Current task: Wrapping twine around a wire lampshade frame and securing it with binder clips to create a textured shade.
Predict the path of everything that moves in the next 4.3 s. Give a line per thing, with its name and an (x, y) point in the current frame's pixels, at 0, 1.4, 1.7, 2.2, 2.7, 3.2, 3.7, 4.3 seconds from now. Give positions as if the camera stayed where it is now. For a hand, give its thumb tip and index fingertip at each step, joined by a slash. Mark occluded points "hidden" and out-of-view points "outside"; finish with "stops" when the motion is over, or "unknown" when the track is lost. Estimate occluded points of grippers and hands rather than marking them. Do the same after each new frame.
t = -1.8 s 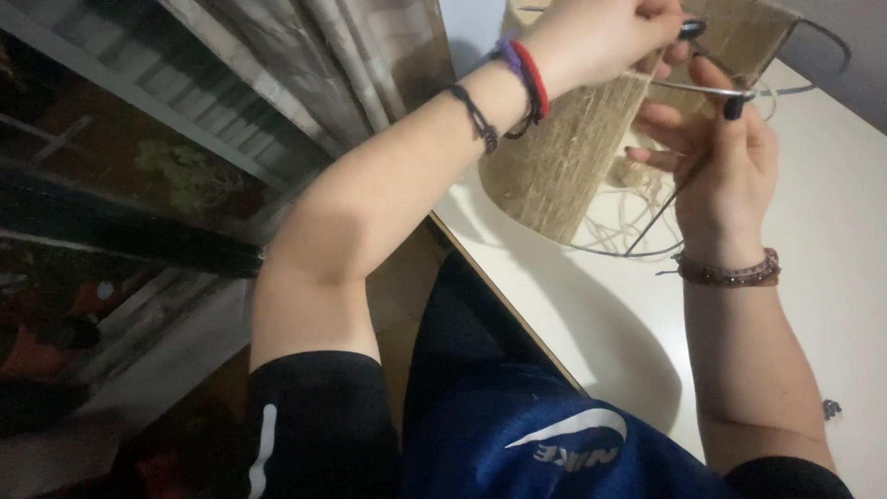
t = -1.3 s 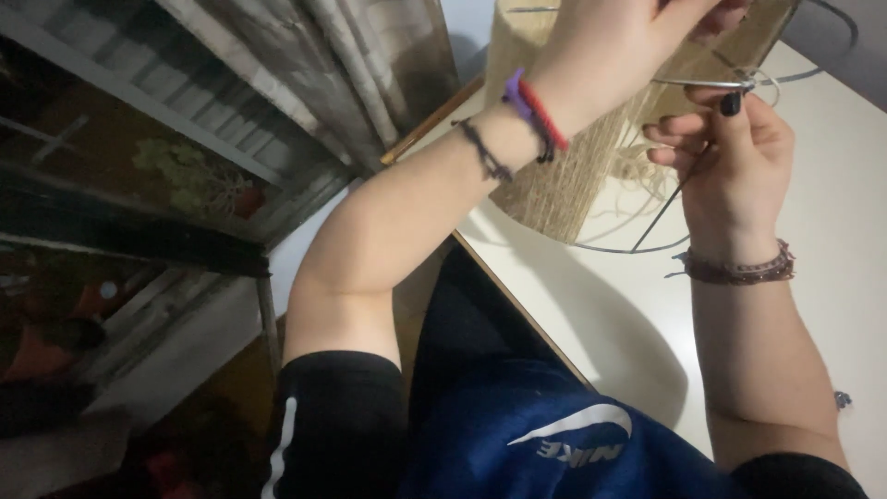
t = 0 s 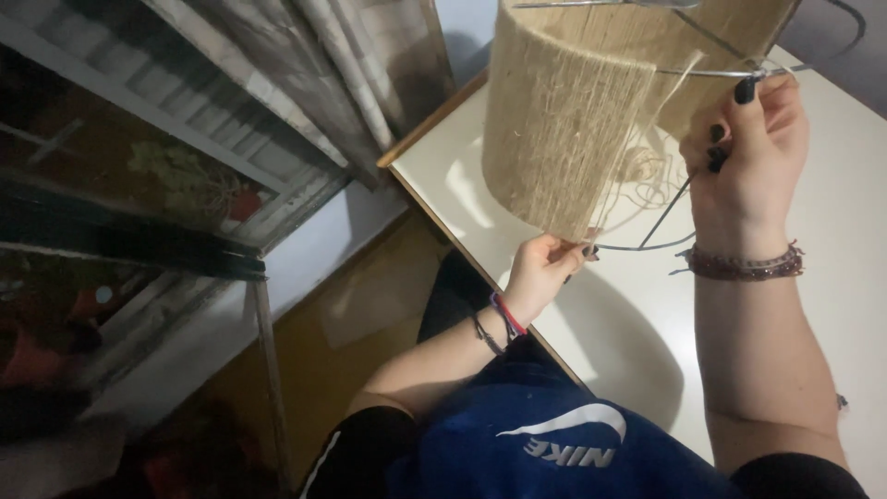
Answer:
twine-wrapped wire lampshade: (624, 104) (610, 88) (618, 96) (606, 84) (618, 100) (623, 114) (613, 102) (639, 106)
loose twine strand: (610, 201) (652, 260) (616, 265) (605, 271) (611, 254) (592, 263) (591, 259) (637, 215)
left hand: (583, 251)/(584, 249) (572, 220)/(585, 223) (574, 225)/(587, 228) (577, 221)/(589, 224) (580, 240)/(593, 240) (559, 254)/(563, 280) (567, 247)/(571, 249) (661, 78)/(641, 80)
right hand: (745, 82)/(751, 103) (703, 253)/(722, 223) (744, 152)/(717, 148) (749, 271)/(775, 255) (640, 230)/(648, 210) (607, 252)/(595, 249) (613, 261)/(571, 241) (661, 169)/(632, 163)

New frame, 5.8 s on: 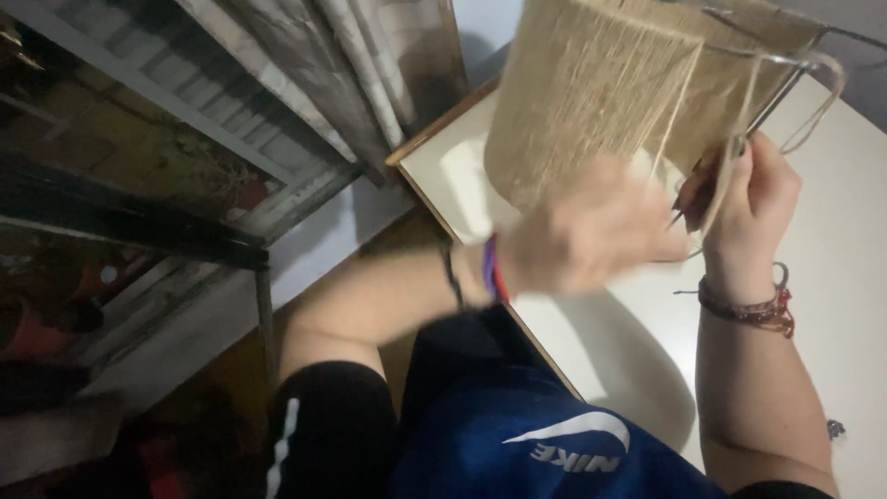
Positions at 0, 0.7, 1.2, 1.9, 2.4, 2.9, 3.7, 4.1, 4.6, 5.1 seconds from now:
twine-wrapped wire lampshade: (644, 97) (625, 117) (630, 112) (620, 113) (613, 114) (625, 117) (626, 120) (632, 127) (631, 129) (626, 133)
loose twine strand: (686, 236) (616, 229) (619, 232) (649, 297) (641, 305) (635, 275) (643, 240) (646, 240) (644, 235) (637, 247)
black binder clip: (729, 257) (729, 257) (729, 257) (729, 257) (729, 257) (729, 257) (724, 261) (724, 261) (768, 246) (628, 169)
left hand: (654, 245)/(683, 238) (558, 258)/(568, 255) (583, 260)/(589, 263) (586, 237)/(595, 254) (587, 246)/(593, 248) (578, 259)/(592, 256) (565, 256)/(587, 260) (564, 266)/(587, 264) (560, 266)/(582, 266) (557, 268)/(579, 268)
right hand: (743, 134)/(710, 176) (696, 149)/(669, 188) (706, 147)/(701, 167) (649, 295)/(637, 292) (706, 273)/(722, 245) (644, 256)/(652, 261) (745, 274)/(744, 269) (748, 272)/(737, 265) (778, 243)/(785, 249) (634, 155)/(674, 147)

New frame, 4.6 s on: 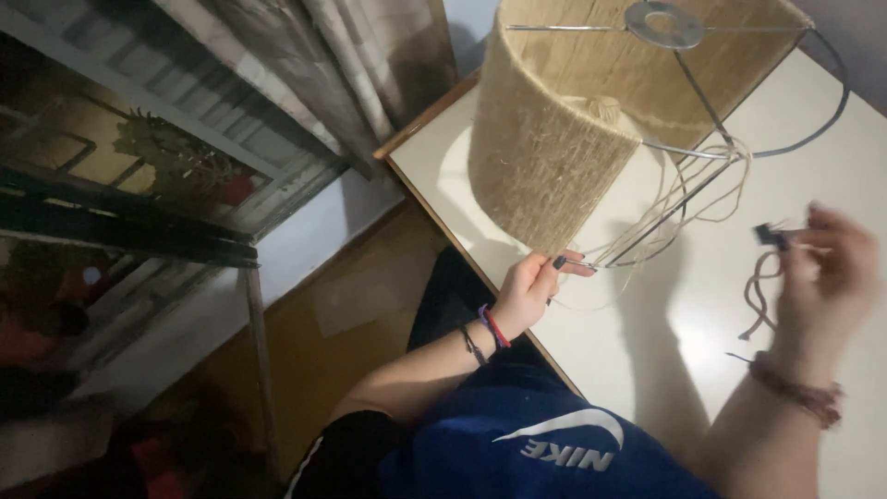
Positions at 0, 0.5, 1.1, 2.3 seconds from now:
loose twine strand: (644, 229) (637, 241) (618, 241) hidden
ball of twine: (601, 111) (601, 111) (601, 111) (723, 252)
black binder clip: (772, 237) (629, 162) (560, 207) (560, 207)
left hand: (559, 263)/(581, 262) (555, 264)/(578, 264) (537, 256)/(549, 264) (711, 280)/(735, 228)
right hand: (784, 235)/(791, 241) (638, 150)/(682, 140) (646, 183)/(651, 154) (688, 227)/(660, 218)

